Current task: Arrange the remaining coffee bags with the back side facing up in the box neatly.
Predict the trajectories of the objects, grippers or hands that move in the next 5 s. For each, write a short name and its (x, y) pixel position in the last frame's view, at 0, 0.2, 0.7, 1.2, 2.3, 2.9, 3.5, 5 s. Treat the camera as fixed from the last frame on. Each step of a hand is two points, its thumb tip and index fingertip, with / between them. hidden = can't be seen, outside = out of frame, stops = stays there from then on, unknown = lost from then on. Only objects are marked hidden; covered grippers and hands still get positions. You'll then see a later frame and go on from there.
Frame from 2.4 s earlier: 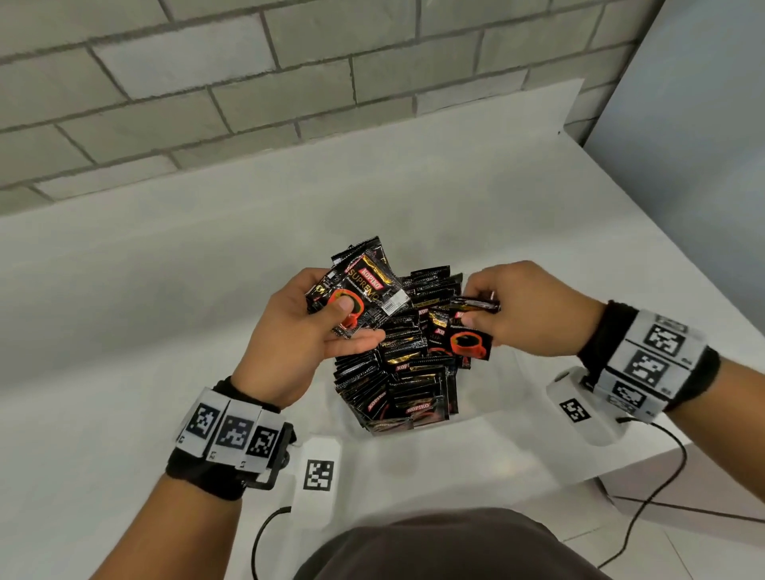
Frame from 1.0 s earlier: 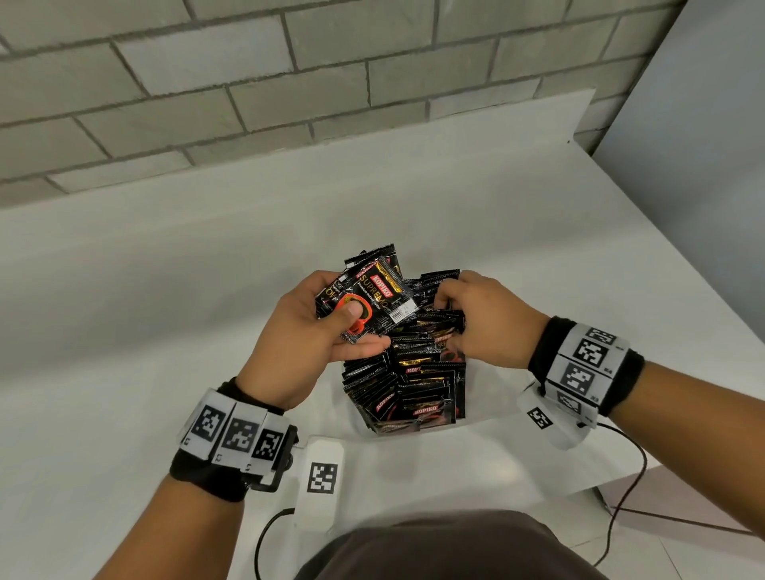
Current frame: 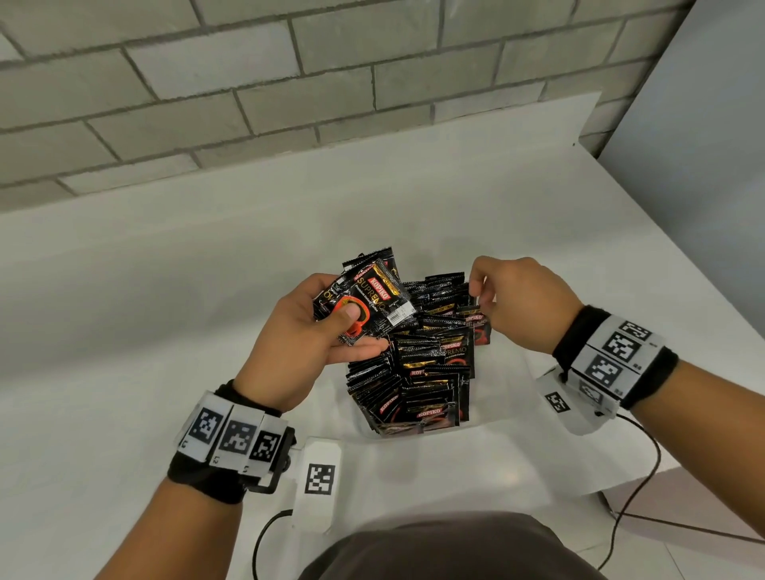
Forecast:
stack of black coffee sachets: (362, 292) (365, 292) (365, 293) (380, 285) (365, 297) (371, 300) (376, 301) (365, 313)
black coffee sachet: (368, 304) (371, 304) (373, 303) (410, 300) (456, 342) (454, 347) hidden hidden
black coffee sachet: hidden hidden hidden hidden (376, 309) (383, 312) (430, 305) (469, 349)
left hand: (354, 308)/(353, 288) (357, 309)/(357, 288) (357, 308)/(358, 288) (393, 307)/(391, 286) (360, 301)/(366, 291) (368, 304)/(375, 293) (388, 307)/(391, 293) (361, 317)/(370, 302)
right hand: (493, 300)/(476, 296) (473, 299)/(459, 299) (475, 303)/(460, 301) (418, 303)/(434, 285) (468, 344)/(462, 331) (470, 350)/(460, 344) (432, 313)/(437, 292) (472, 342)/(459, 332)

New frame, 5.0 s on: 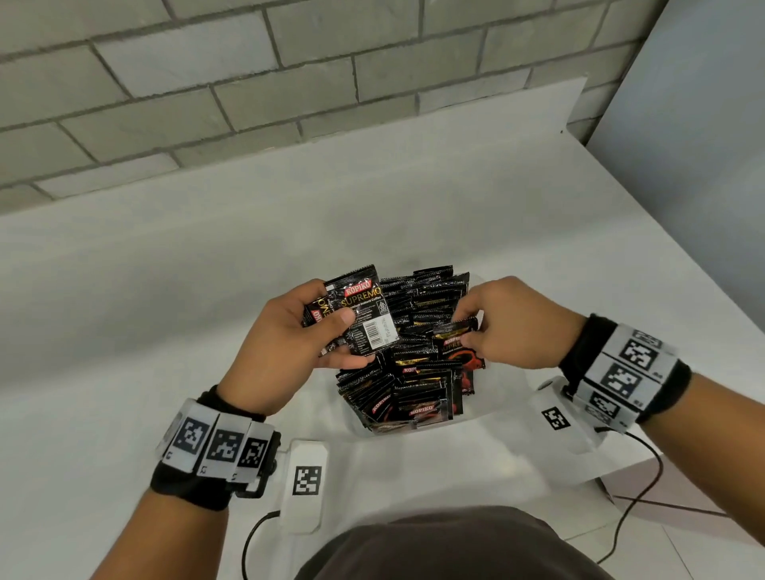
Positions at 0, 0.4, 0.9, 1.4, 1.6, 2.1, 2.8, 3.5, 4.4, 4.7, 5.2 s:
stack of black coffee sachets: (351, 311) (354, 313) (370, 326) (361, 310) (362, 319) (369, 319) (431, 299) (458, 327) (465, 354) (466, 357) hidden
black coffee sachet: (362, 313) (366, 316) (416, 337) (437, 315) (477, 336) (456, 353) hidden hidden hidden hidden hidden
left hand: (348, 315)/(356, 299) (354, 315)/(359, 303) (399, 328)/(401, 311) (363, 308)/(363, 304) (360, 321)/(362, 311) (352, 333)/(368, 310) (384, 296)/(395, 293) (415, 322)/(415, 317) (425, 407)/(459, 365) (430, 424)/(450, 360) (384, 456)/(367, 400)
right hand: (462, 336)/(449, 326) (454, 358)/(457, 336) (439, 316)/(408, 304) (462, 291)/(456, 285) (474, 318)/(466, 312) (465, 348)/(452, 345) (446, 313)/(443, 306) (471, 314)/(468, 305) (472, 360)/(465, 335) (463, 369)/(464, 335) (425, 416)/(414, 374)

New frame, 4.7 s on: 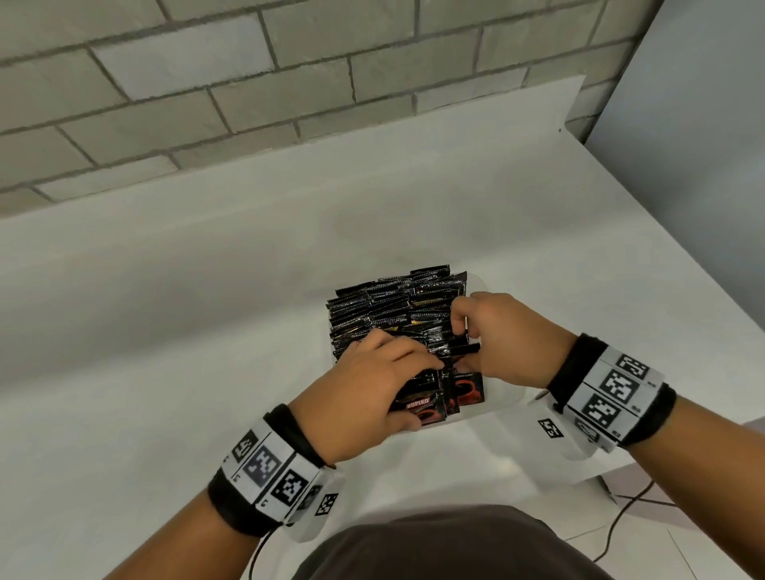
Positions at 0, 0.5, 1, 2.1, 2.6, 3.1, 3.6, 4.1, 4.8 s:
left hand: (426, 423)/(447, 360) (380, 455)/(363, 400) (357, 413)/(366, 409) (374, 405)/(391, 372) (391, 401)/(399, 381) (385, 408)/(380, 384) (386, 408)/(383, 390) (419, 427)/(438, 394) (342, 385)/(360, 376)
right hand: (460, 368)/(460, 334) (421, 415)/(410, 373) (423, 401)/(407, 382) (433, 401)/(416, 364) (430, 397)/(420, 367) (444, 407)/(423, 364) (431, 403)/(417, 364) (474, 368)/(470, 332) (464, 366)/(465, 338)

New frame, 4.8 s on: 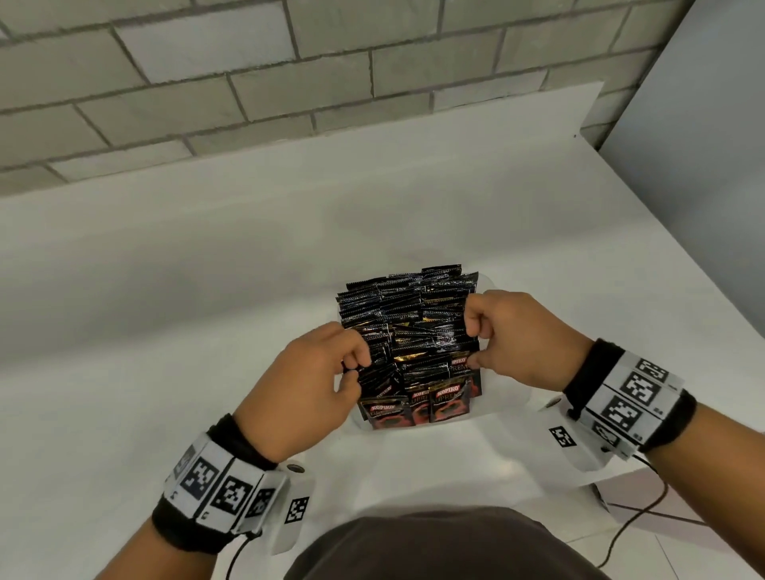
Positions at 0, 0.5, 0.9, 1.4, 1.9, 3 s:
left hand: (350, 378)/(368, 370) (376, 398)/(378, 390) (375, 402)/(380, 399) (373, 386)/(392, 368) (374, 405)/(376, 370) (352, 342)/(343, 285)
right hand: (471, 366)/(474, 338) (459, 386)/(457, 377) (443, 389)/(454, 378) (443, 388)/(446, 369) (446, 397)/(443, 349) (470, 285)/(462, 264)

